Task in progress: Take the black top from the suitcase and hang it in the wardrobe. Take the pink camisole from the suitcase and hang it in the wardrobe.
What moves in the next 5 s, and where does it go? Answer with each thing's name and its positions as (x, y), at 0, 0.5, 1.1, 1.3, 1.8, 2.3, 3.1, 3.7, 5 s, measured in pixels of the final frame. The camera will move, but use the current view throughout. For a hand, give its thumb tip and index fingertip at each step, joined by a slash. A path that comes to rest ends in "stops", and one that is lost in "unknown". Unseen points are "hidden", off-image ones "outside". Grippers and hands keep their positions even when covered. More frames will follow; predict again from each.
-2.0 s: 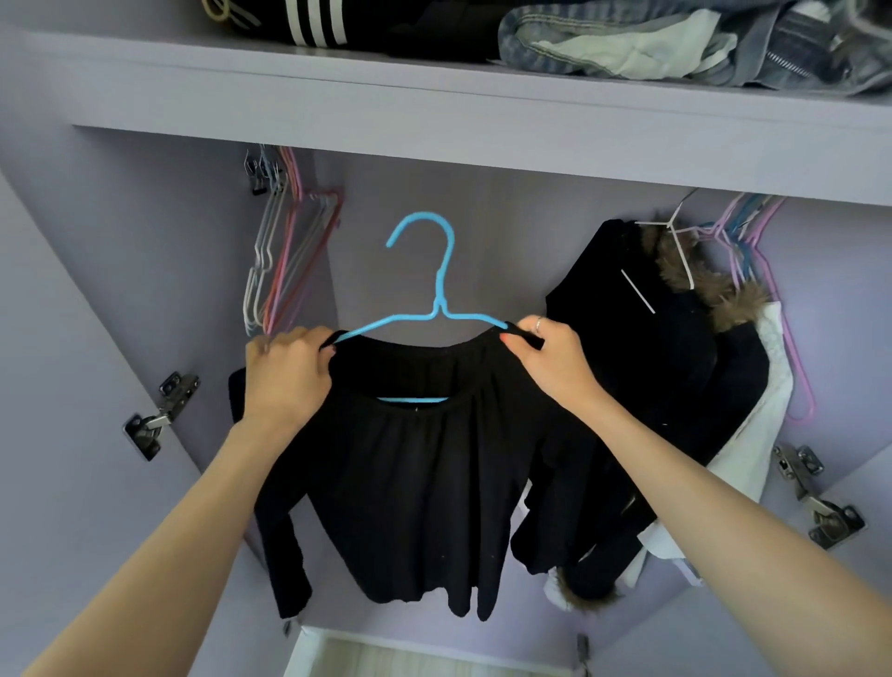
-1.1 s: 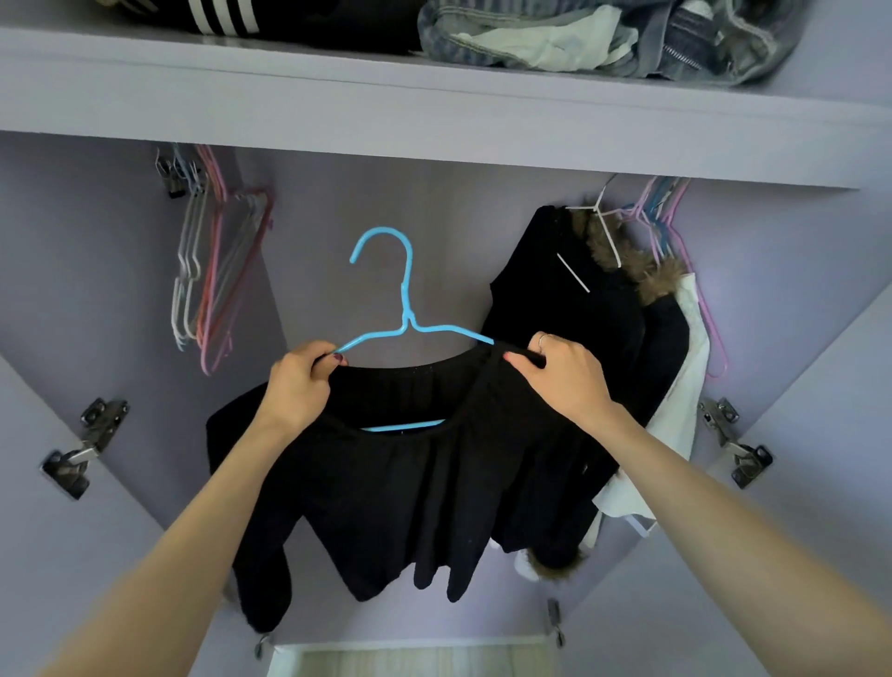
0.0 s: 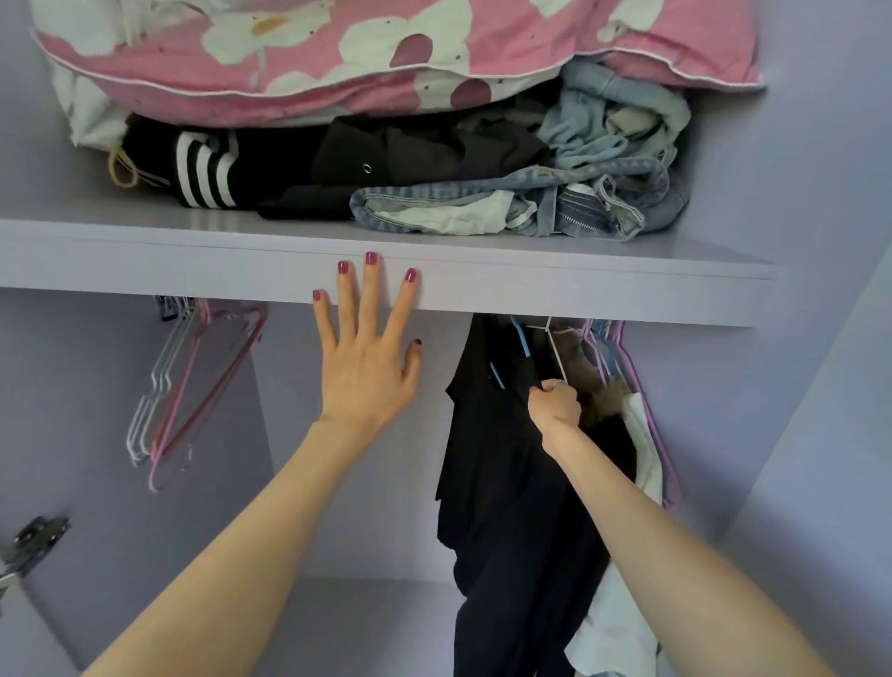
black long-sleeved top: (516, 510) (530, 504) (533, 488) stops
blue hanger: (513, 349) (571, 353) (560, 356) stops
left hand: (410, 338)/(403, 263) (395, 348)/(402, 267) (439, 525)/(440, 474) outside/(460, 634) outside unknown
right hand: (539, 388)/(543, 382) (599, 414)/(605, 414) (616, 570)/(614, 577) outside outside unknown

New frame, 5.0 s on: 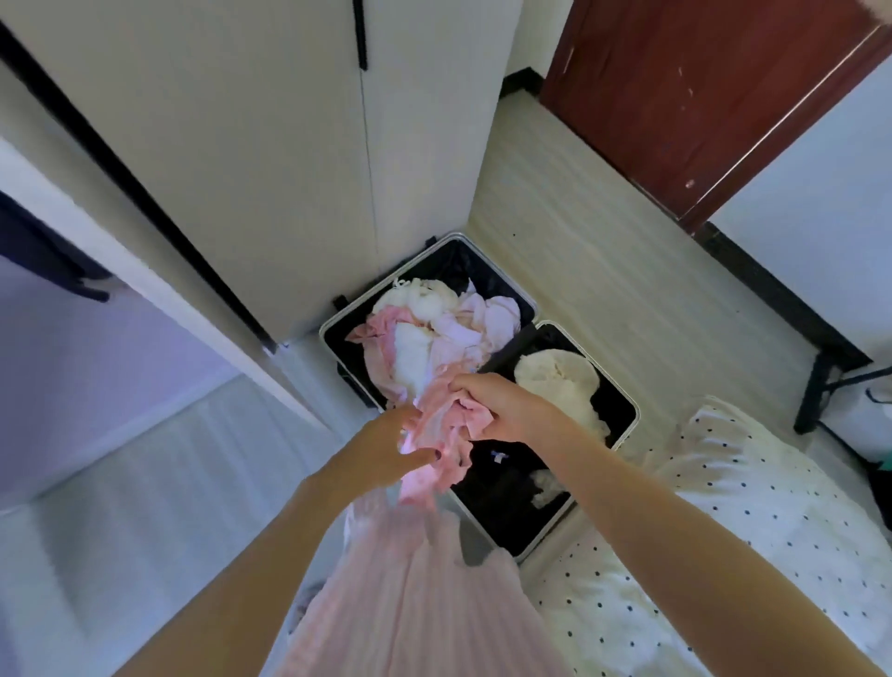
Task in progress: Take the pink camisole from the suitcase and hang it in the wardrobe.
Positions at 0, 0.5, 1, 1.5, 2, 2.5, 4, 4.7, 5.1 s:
pink camisole: (443, 436) (105, 614) outside outside outside outside outside outside hidden
left hand: (439, 449)/(427, 416) (60, 562)/(50, 580) outside outside outside outside outside outside unknown
right hand: (454, 395)/(455, 398) (147, 479)/(136, 516) outside outside outside unknown

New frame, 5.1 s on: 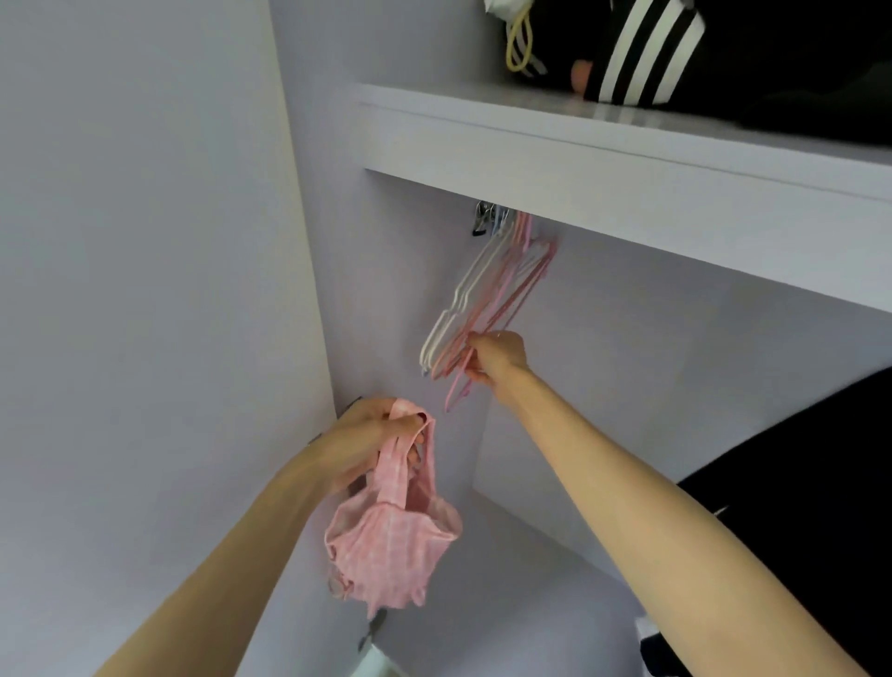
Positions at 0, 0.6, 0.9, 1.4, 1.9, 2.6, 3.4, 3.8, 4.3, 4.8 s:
pink camisole: (390, 537) (412, 522) (407, 551) (412, 604) (403, 634) (425, 658) (473, 609) (462, 608) (554, 630) (534, 595)
pink plastic hanger: (491, 321) (568, 324) (613, 345) (741, 385) (636, 450) outside outside outside (664, 605) (645, 619)
left hand: (421, 427)/(426, 431) (433, 440)/(441, 445) (424, 466)/(433, 471) (420, 530)/(428, 545) (437, 557)/(444, 584) (424, 537)/(431, 539) (411, 612)/(466, 524) (446, 572)/(476, 545) (457, 625)/(507, 672) (477, 645)/outside
right hand: (468, 340)/(467, 344) (572, 319)/(565, 305) (614, 352)/(603, 337) (699, 390)/(691, 359) (669, 477)/(653, 450) (709, 582)/(688, 647) (716, 621)/outside (789, 630)/(756, 626) (792, 613)/(780, 606) (787, 591)/(755, 593)

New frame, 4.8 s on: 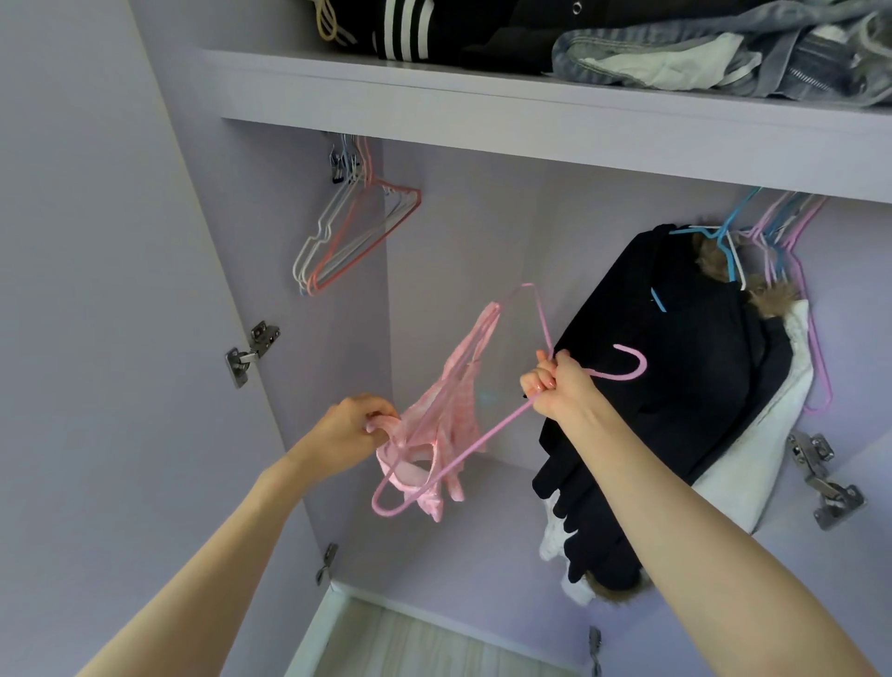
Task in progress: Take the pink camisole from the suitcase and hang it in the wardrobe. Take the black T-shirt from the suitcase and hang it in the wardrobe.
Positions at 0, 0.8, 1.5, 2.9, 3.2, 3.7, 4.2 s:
pink camisole: (435, 440) (497, 498) (533, 474) (594, 404) stops
pink plastic hanger: (488, 398) (473, 407) (618, 360) (698, 298) (694, 288) stops
left hand: (381, 430)/(399, 429) (463, 453)/(476, 439) (527, 321)/(548, 305) (568, 233)/(618, 135) (595, 312)/(595, 246) (642, 636)/(656, 625) outside
right hand: (556, 352)/(536, 353) (463, 340)/(465, 346) (648, 328)/(632, 330) (738, 297)/(730, 290) (767, 357)/(765, 343) outside outside

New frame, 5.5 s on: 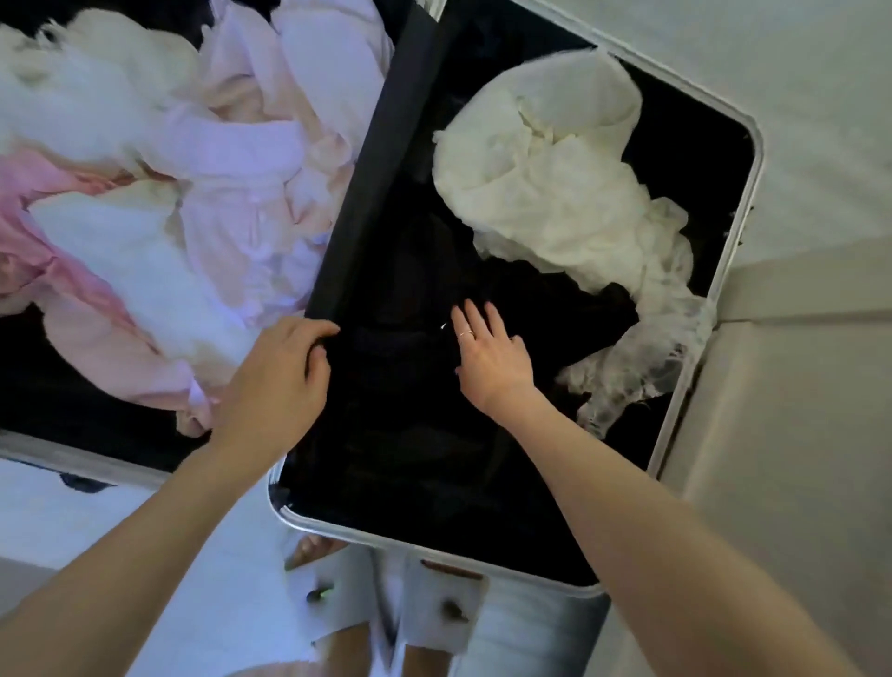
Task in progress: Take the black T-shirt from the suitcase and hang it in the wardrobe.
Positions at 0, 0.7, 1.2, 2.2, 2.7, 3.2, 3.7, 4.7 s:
black T-shirt with white logo: (509, 328) (531, 367) hidden hidden hidden hidden hidden hidden
left hand: (316, 347)/(333, 324) (307, 377)/(343, 334) unknown
right hand: (463, 369)/(460, 299) (525, 350)/(570, 386) unknown

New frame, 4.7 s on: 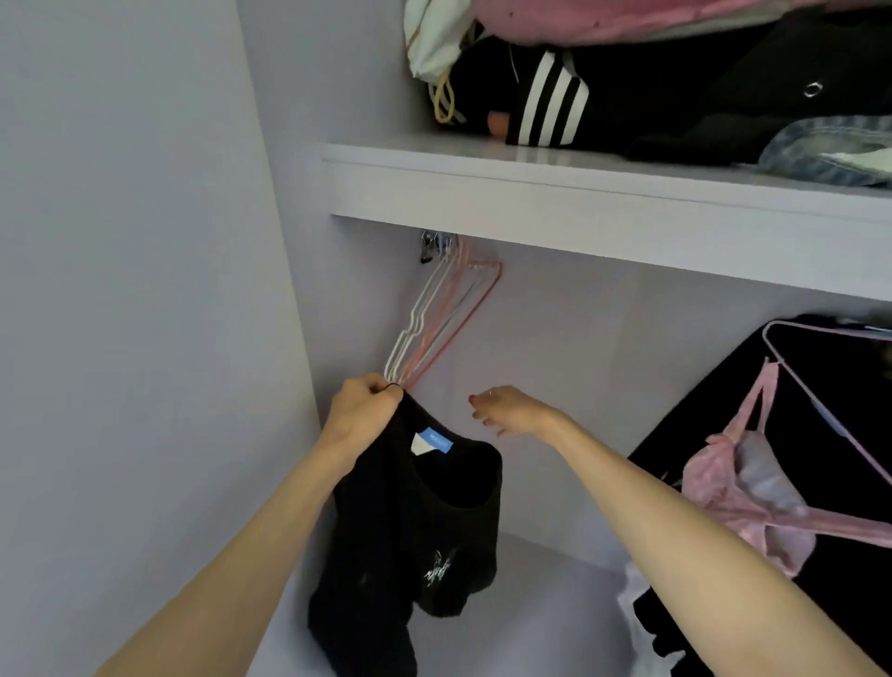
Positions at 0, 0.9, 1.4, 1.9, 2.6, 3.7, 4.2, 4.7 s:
black T-shirt with white logo: (404, 530) (399, 520) (445, 540) (486, 589) (458, 567) (491, 602) (518, 567) (547, 558)
coral wire hanger: (454, 310) (497, 315) (579, 364) (593, 481) (579, 508) (555, 422) (519, 428) (521, 444)
left hand: (395, 388)/(403, 397) (404, 384)/(409, 389) (437, 411)/(446, 410) (460, 451)/(463, 452) (482, 442)/(482, 440) (514, 413)/(512, 443) (500, 393)/(475, 448) (502, 419)/(500, 423)
right hand: (468, 397)/(472, 408) (505, 309)/(500, 301) (564, 351)/(579, 379) (614, 432)/(593, 459) (575, 442)/(581, 494) (542, 588)/(537, 548) (639, 505)/(634, 499) (684, 459)/(679, 450)

